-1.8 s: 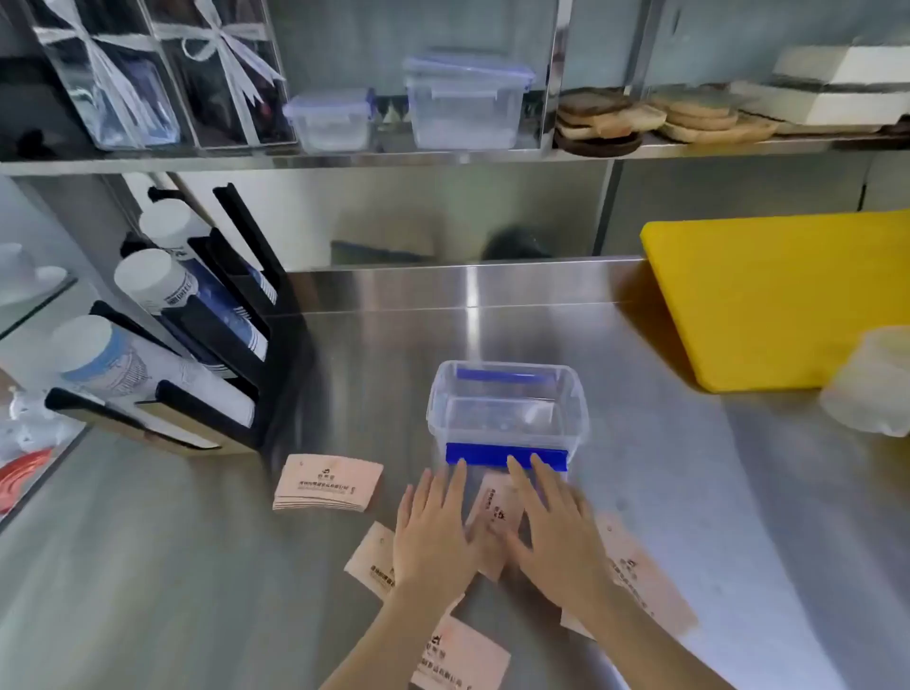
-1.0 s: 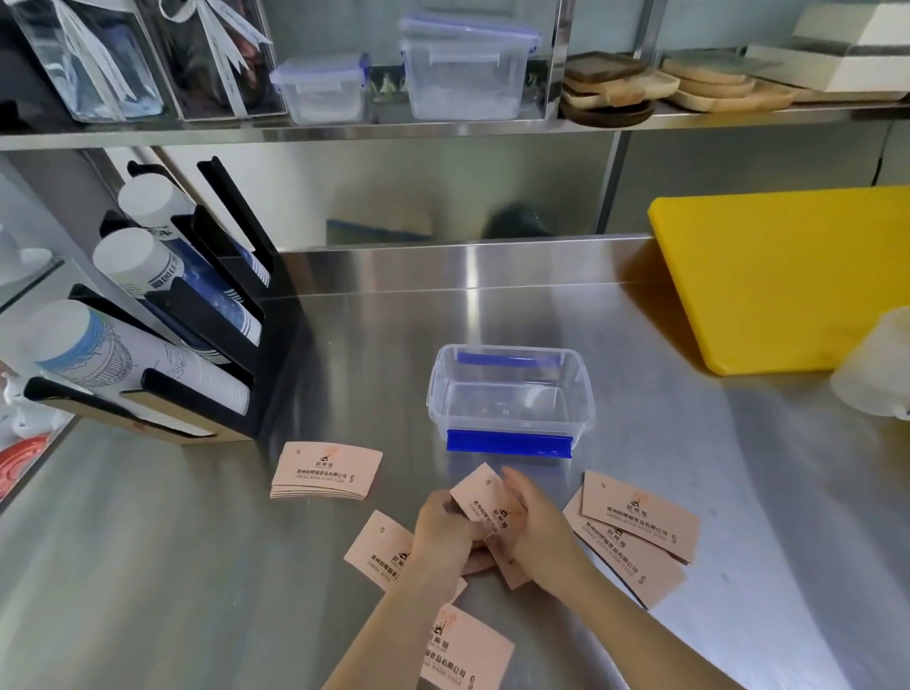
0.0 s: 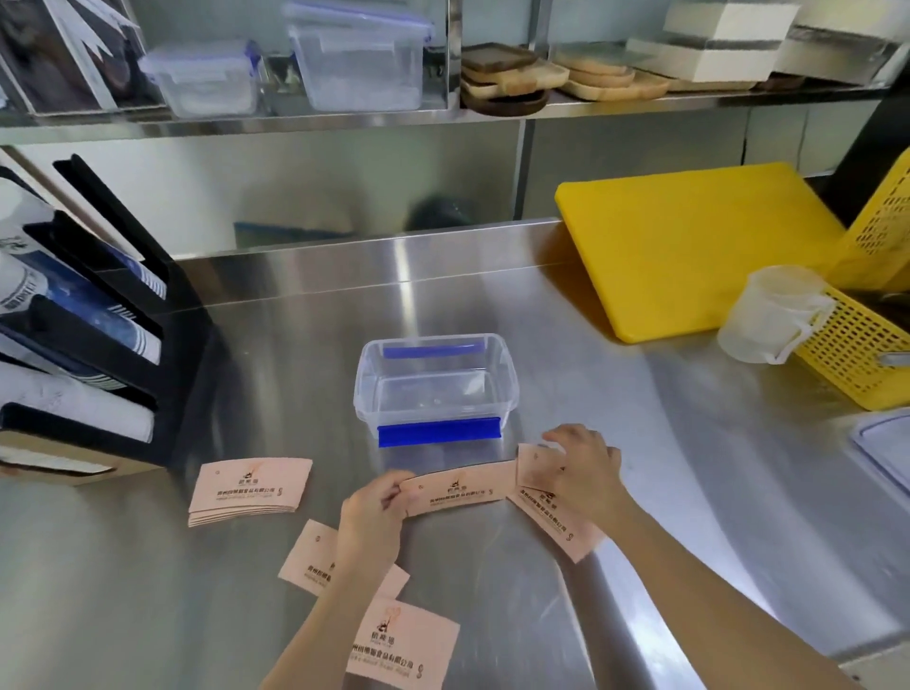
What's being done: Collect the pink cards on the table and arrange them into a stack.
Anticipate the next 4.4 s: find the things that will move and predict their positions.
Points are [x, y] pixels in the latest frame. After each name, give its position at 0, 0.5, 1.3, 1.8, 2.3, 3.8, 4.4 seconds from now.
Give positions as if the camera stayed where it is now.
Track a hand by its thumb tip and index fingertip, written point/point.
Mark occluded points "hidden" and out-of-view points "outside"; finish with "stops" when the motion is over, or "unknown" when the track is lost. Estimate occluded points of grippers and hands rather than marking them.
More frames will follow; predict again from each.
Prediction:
bunch of pink cards: [455, 488] [446, 486] [432, 489] [435, 483] [428, 477] [362, 486] [371, 503]
pink card: [556, 515] [556, 515] [556, 515] [526, 481] [513, 493] hidden hidden
pink card: [400, 643] [400, 643] [400, 643] [400, 643] [400, 643] [388, 621] hidden
left hand: [413, 492]/[427, 485] [402, 494]/[417, 484] [389, 492]/[425, 478] [391, 494]/[410, 484] [383, 488]/[396, 477] [319, 510]/[329, 498] [339, 526]/[367, 502]
right hand: [526, 471]/[538, 440] [544, 494]/[559, 445] [457, 466]/[455, 468] [497, 446]/[496, 429] [519, 473]/[511, 470] [401, 597]/[390, 577] [396, 479]/[404, 454]

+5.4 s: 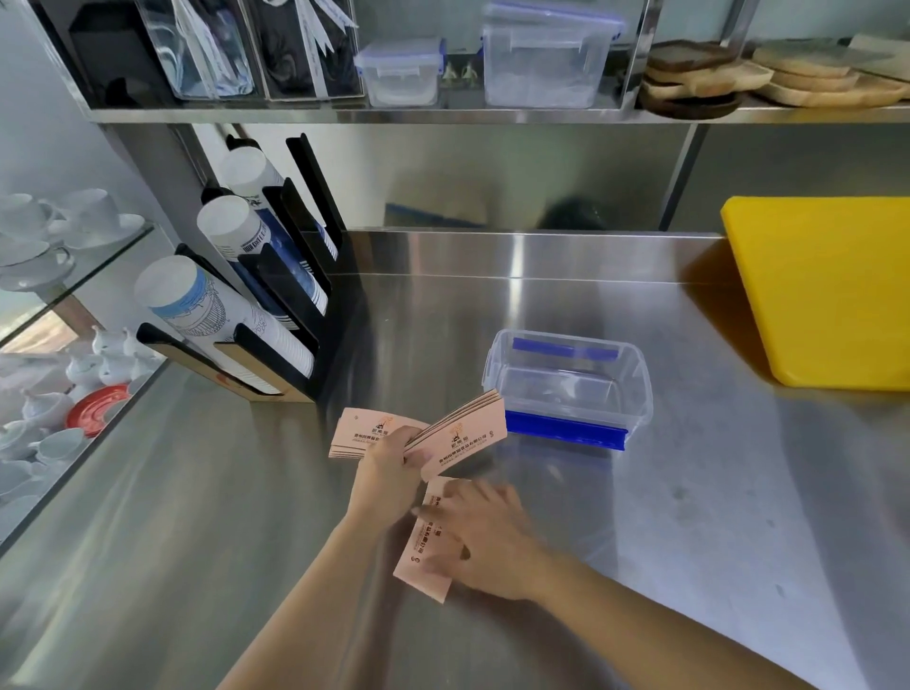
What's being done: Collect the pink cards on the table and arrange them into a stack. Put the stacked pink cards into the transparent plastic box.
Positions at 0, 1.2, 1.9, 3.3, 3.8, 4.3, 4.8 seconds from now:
bunch of pink cards: [458, 435] [470, 479] [488, 475] [436, 435] [381, 422] [384, 432] [385, 441]
left hand: [422, 447]/[430, 435] [442, 478]/[455, 474] [454, 483]/[447, 474] [389, 430]/[395, 416] [337, 409]/[350, 409] [354, 410]/[338, 433] [371, 444]/[371, 436]
right hand: [423, 561]/[423, 519] [501, 463]/[497, 430] [514, 485]/[529, 436] [473, 449]/[481, 437] [412, 434]/[424, 427] [413, 419]/[435, 437] [409, 439]/[429, 427]

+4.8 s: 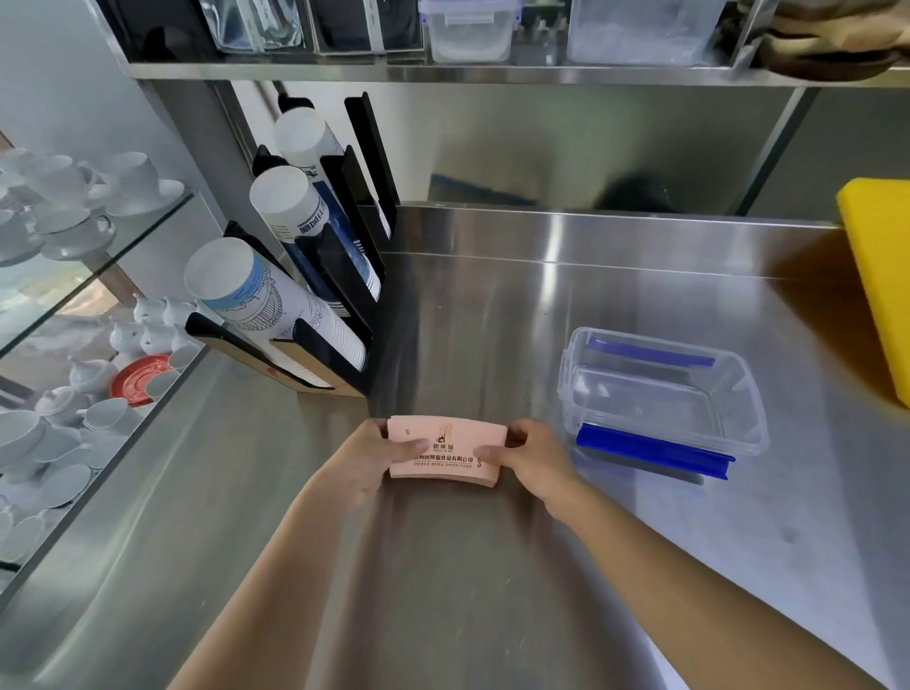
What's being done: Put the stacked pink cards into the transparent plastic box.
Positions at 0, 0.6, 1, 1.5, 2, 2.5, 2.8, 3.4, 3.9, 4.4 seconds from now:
bunch of pink cards: [445, 450] [445, 464] [445, 471] [448, 471] [491, 428] [646, 358] [666, 364] [650, 384] stops
left hand: [430, 452]/[429, 442] [419, 491]/[409, 445] [404, 499]/[403, 462] [409, 499]/[408, 465] [446, 450]/[458, 424] [595, 365]/[601, 346] [618, 363]/[621, 348] [606, 371]/[604, 370] [605, 381]/[604, 380] [610, 372]/[604, 372]
right hand: [474, 451]/[493, 436] [489, 479]/[487, 437] [488, 485]/[489, 446] [498, 482]/[496, 441] [540, 432]/[538, 397] [707, 380]/[688, 360] [728, 390]/[702, 366] [699, 400]/[687, 389] [696, 394]/[689, 391] [697, 388]/[690, 390]

